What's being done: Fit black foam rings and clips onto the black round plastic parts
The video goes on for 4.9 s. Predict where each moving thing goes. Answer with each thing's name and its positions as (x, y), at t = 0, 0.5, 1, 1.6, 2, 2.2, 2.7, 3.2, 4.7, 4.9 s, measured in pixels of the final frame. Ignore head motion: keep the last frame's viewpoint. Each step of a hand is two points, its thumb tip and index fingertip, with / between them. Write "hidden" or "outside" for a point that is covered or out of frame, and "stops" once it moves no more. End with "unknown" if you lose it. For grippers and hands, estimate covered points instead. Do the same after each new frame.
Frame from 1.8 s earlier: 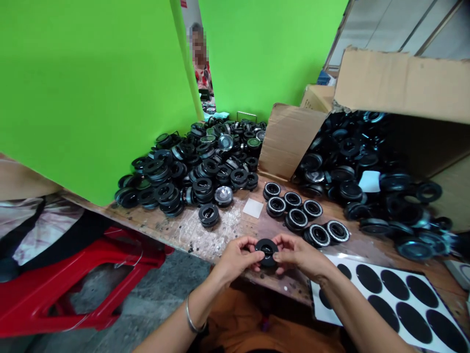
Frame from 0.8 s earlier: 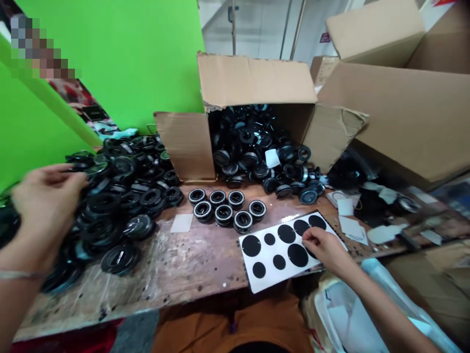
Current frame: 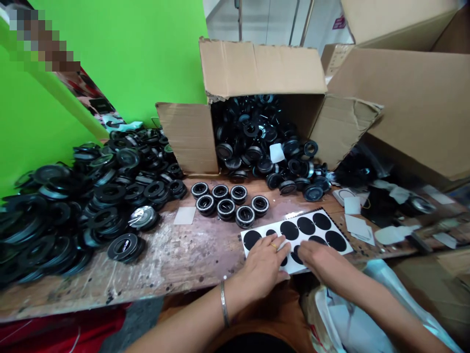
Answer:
black round part with silver rim: (245, 216) (245, 216) (217, 245) (198, 257) (206, 259) stops
black foam ring: (297, 254) (249, 247) (183, 256) (214, 249) (215, 250) (210, 257) (208, 259) (209, 259) (207, 253) (208, 258)
left hand: (289, 279)/(294, 247) (250, 265)/(241, 265) (178, 269)/(180, 261) (190, 260)/(191, 241) (197, 250)/(196, 257) (194, 258)/(196, 267) (194, 259)/(196, 268) (194, 260)/(196, 267) (189, 251)/(199, 255) (201, 262)/(201, 259)
right hand: (309, 262)/(307, 270) (257, 253)/(261, 251) (224, 254)/(218, 254) (219, 249)/(226, 253) (222, 250)/(225, 253) (217, 255)/(220, 256) (216, 255)/(219, 259) (218, 254)/(218, 256) (198, 264)/(212, 249) (207, 277)/(211, 252)

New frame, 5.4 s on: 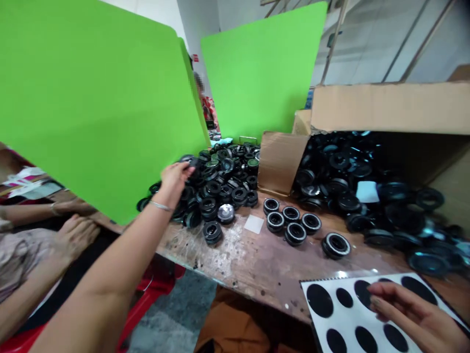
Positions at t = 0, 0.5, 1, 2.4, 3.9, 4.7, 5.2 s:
black round part with silver rim: (295, 233) (295, 233) (295, 233) (295, 233) (284, 274) stops
black foam ring: (319, 300) (319, 300) (319, 294) (322, 287) (293, 274) (287, 273) (287, 273)
right hand: (372, 299)/(367, 291) (412, 307)/(410, 310) (346, 299)/(342, 301) (335, 281)/(342, 290) (303, 273)/(302, 276) (297, 273)/(296, 274) (297, 274)/(300, 283)

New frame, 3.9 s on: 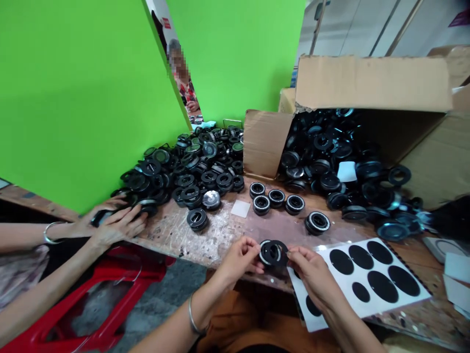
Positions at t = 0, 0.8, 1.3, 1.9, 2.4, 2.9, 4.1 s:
right hand: (286, 252)/(286, 254) (281, 252)/(280, 253) (281, 253)/(283, 261) (281, 254)/(285, 263) (279, 254)/(282, 252) (260, 255)/(274, 247) (367, 258)/(366, 258)

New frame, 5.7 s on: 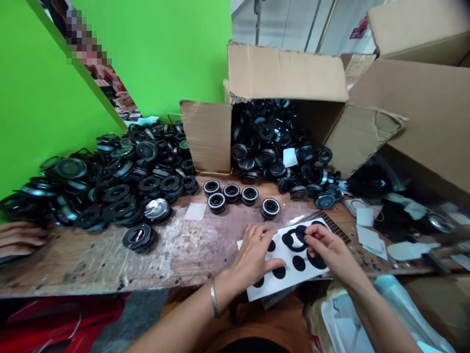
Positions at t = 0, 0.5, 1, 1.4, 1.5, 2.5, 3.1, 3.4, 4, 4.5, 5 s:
black round part with silver rim: (217, 203) (217, 203) (217, 205) (211, 255) (210, 256) (212, 256) (212, 255) (213, 255) (213, 255) (213, 254) (67, 279)
black foam ring: (296, 239) (238, 237) (241, 237) (229, 252) (221, 254) (208, 254) (207, 254) (209, 254) (209, 254) (210, 255) (60, 279)
white sheet of black foam cutouts: (292, 256) (276, 271) stops
left hand: (283, 262)/(280, 235) (240, 235)/(236, 236) (215, 217)/(215, 208) (197, 266)/(203, 250) (196, 264)/(197, 249) (197, 255)/(197, 260) (200, 254)/(197, 258) (202, 252)/(202, 250) (206, 240)/(202, 250) (204, 246)/(201, 252) (50, 279)/(54, 284)
right hand: (305, 236)/(306, 238) (249, 236)/(255, 241) (249, 239)/(256, 245) (239, 247)/(241, 251) (230, 249)/(232, 251) (220, 249)/(221, 253) (219, 249)/(223, 259) (219, 251)/(224, 257) (204, 240)/(217, 244) (207, 239)/(217, 245) (215, 258)/(222, 262)

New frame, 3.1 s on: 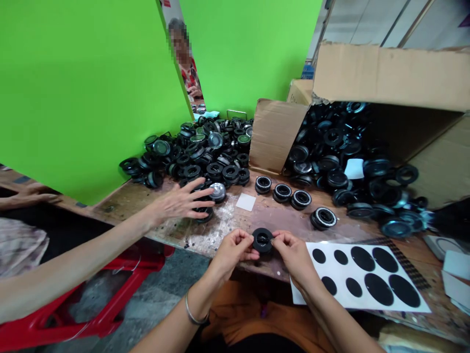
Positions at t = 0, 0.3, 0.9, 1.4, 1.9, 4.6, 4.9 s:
black round part with silver rim: (262, 242) (263, 242) (262, 242) (262, 241) (161, 223) hidden hidden
black foam ring: (262, 239) (263, 239) (262, 239) (263, 240) (160, 221) hidden hidden
large green divider board: (88, 93) (88, 93) (88, 93) (88, 93) (88, 93) hidden outside
left hand: (257, 237)/(250, 240) (257, 236)/(255, 235) (262, 226)/(254, 234) (262, 231)/(253, 236) (157, 219)/(156, 224) unknown
right hand: (273, 238)/(275, 249) (273, 240)/(276, 247) (259, 226)/(268, 233) (262, 226)/(267, 235) (268, 246)/(271, 251) stops

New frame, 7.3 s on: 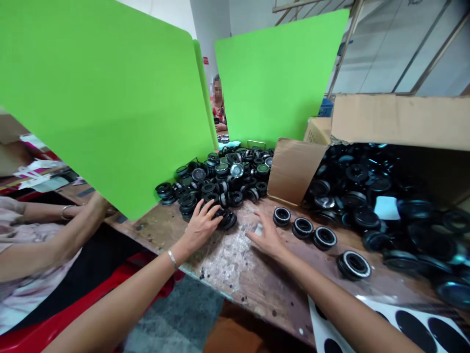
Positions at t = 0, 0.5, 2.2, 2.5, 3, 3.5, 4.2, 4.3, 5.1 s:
white sheet of black foam cutouts: (389, 331) (389, 331) (389, 331) (389, 331) (386, 333) (367, 334) (361, 323) (360, 322) (368, 326)
left hand: (218, 222)/(224, 218) (187, 227)/(197, 224) (220, 266)/(216, 245) (236, 239)/(230, 221) (266, 242)/(262, 224) (337, 310)/(339, 288) outside/(403, 315) outside/(402, 310) outside/(409, 309)
right hand: (249, 233)/(252, 213) (217, 210)/(228, 193) (240, 190)/(246, 183) (229, 199)/(242, 190) (328, 321)/(316, 307) (434, 347)/(430, 350) (420, 312)/(416, 307) (423, 313)/(419, 309) outside

